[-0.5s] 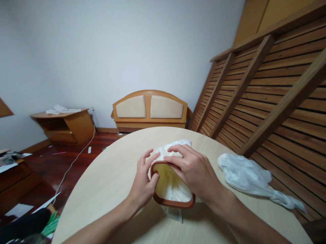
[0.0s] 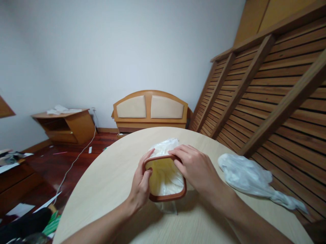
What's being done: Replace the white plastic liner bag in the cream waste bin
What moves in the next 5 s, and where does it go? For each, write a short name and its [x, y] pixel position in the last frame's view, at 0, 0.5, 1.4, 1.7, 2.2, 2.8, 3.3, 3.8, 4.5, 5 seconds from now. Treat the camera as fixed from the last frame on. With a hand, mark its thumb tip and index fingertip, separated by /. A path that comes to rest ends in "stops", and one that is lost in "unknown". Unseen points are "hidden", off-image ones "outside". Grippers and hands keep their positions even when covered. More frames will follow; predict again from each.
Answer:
cream waste bin: [165, 173] [160, 172] [154, 169] [156, 169] [164, 163] [166, 161] [170, 158] [187, 148] [193, 146] [198, 138]
brown bin rim ring: [165, 178] [160, 174] [151, 164] [155, 163] [165, 146] [168, 145] [171, 142] [190, 135] [196, 133] [202, 128]
white plastic liner bag: [167, 171] [163, 174] [165, 183] [167, 184] [167, 175] [168, 166] [169, 162] [185, 153] [189, 149] [196, 140]
left hand: [150, 168]/[152, 152] [145, 166]/[147, 154] [143, 159]/[145, 152] [144, 156]/[148, 149] [154, 163]/[147, 145] [162, 173]/[150, 152] [167, 182]/[160, 158] [168, 187]/[167, 173] stops
right hand: [175, 158]/[167, 156] [166, 160]/[165, 142] [161, 193]/[158, 145] [165, 179]/[161, 162] [172, 161]/[177, 153] [173, 163]/[173, 146] [174, 158]/[174, 150] [189, 148]/[192, 142] [184, 151]/[186, 135] [194, 143]/[197, 129]

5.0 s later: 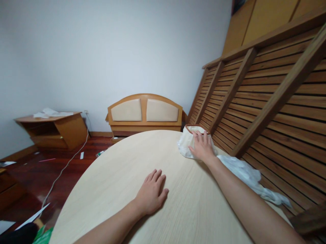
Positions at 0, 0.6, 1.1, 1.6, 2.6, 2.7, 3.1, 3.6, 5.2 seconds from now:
cream waste bin: [194, 140] [199, 140] [200, 140] [200, 140] [200, 140] [200, 140] [198, 139] [186, 143] [166, 146]
brown bin rim ring: [197, 131] [201, 130] [202, 129] [202, 129] [202, 129] [202, 129] [200, 129] [189, 132] [190, 149]
white plastic liner bag: [192, 143] [196, 142] [201, 143] [201, 143] [201, 143] [201, 143] [197, 142] [185, 146] [171, 150]
left hand: [167, 190]/[166, 176] [166, 189]/[166, 175] [173, 178]/[171, 165] [169, 166]/[169, 158] [169, 167]/[169, 158] [169, 167]/[169, 158] [169, 166]/[169, 158] [173, 163]/[166, 146] [170, 161]/[154, 141]
right hand: [190, 145]/[193, 132] [197, 145]/[198, 132] [184, 164]/[179, 157] [175, 165]/[174, 156] [174, 164]/[173, 157] [177, 160]/[175, 154] [197, 138]/[198, 130] [187, 138]/[186, 138] [180, 146]/[185, 127]

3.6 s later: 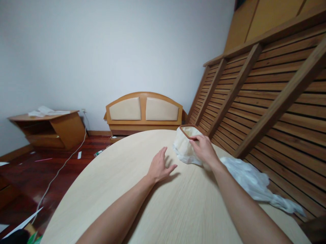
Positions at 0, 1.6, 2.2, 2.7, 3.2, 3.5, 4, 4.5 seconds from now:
cream waste bin: [188, 144] [166, 147] [165, 146] [167, 146] [170, 148] [175, 150] [168, 148] [174, 154]
brown bin rim ring: [192, 133] [194, 153] [178, 221] stops
white plastic liner bag: [187, 147] [172, 151] [172, 151] [173, 150] [180, 150] [184, 147] [169, 145] [176, 146]
left hand: [175, 166]/[167, 147] [171, 164]/[154, 142] [171, 163]/[156, 143] [172, 163]/[155, 142] [174, 167]/[158, 142] [175, 169]/[165, 145] [172, 163]/[162, 145] [175, 174]/[166, 146]
right hand: [190, 140]/[189, 139] [184, 150]/[189, 127] outside/[163, 199] [193, 147]/[194, 156] [196, 139]/[195, 135] [201, 133]/[198, 126] [179, 163]/[171, 163] [183, 157]/[175, 152]

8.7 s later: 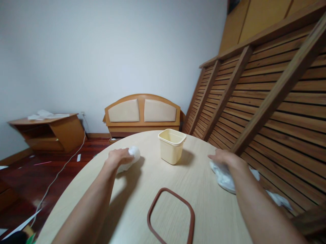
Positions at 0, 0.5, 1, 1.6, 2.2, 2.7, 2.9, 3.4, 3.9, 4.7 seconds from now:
white plastic liner bag: [129, 158] [118, 165] stops
filled white plastic bag: [232, 177] [191, 184] [189, 183] [168, 187] [172, 172] [166, 170] [163, 173] [164, 173] [163, 176] [163, 173]
left hand: [131, 158]/[129, 153] [161, 158]/[155, 150] [177, 188]/[175, 180] [183, 162]/[176, 146] [168, 143]/[163, 134] [165, 144]/[161, 139] [164, 143]/[162, 140] [166, 148]/[163, 142] [164, 150]/[165, 144] [162, 137]/[162, 143]
right hand: [202, 151]/[207, 150] [176, 166]/[171, 165] [198, 174]/[198, 171] [179, 149]/[176, 137] [175, 144]/[173, 144] [174, 143]/[173, 145] [173, 148]/[170, 144] [167, 150]/[168, 145] [167, 155]/[171, 155] [171, 148]/[173, 149]

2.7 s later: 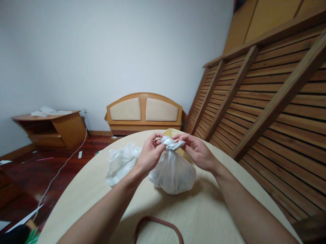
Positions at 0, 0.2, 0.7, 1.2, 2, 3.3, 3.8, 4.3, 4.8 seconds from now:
filled white plastic bag: [173, 171] [170, 174] [171, 174] [169, 176] [170, 173] [173, 181] [172, 177] [174, 166] [181, 167]
left hand: [170, 144]/[165, 139] [169, 143]/[166, 140] [170, 148]/[167, 142] [168, 150]/[168, 144] [166, 137]/[166, 143] [191, 163]/[186, 151] [182, 148]/[176, 148] [152, 138]/[145, 137] [183, 150]/[172, 128]
right hand: [178, 144]/[177, 146] [177, 148]/[174, 144] [171, 150]/[173, 145] [172, 155]/[175, 155] [175, 148]/[177, 149] [191, 129]/[188, 128] [179, 138]/[175, 142] [192, 132]/[192, 121] [186, 139]/[183, 132]

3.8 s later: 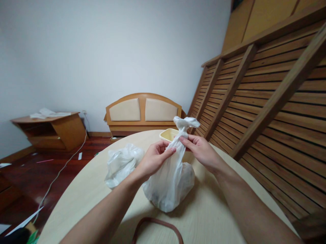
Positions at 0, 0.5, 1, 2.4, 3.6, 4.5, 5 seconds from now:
filled white plastic bag: [170, 178] [172, 166] [178, 167] [183, 168] [179, 173] [173, 168] [176, 149]
left hand: [180, 148]/[175, 149] [150, 138]/[143, 137] [181, 151]/[170, 129] [175, 150]/[176, 141] [168, 141]/[184, 144] [165, 139]/[168, 143] [187, 166]/[179, 139]
right hand: [177, 138]/[174, 142] [190, 131]/[190, 120] [184, 139]/[181, 132] [196, 134]/[200, 116] [171, 146]/[168, 135] [172, 177]/[161, 157] [176, 141]/[174, 138]

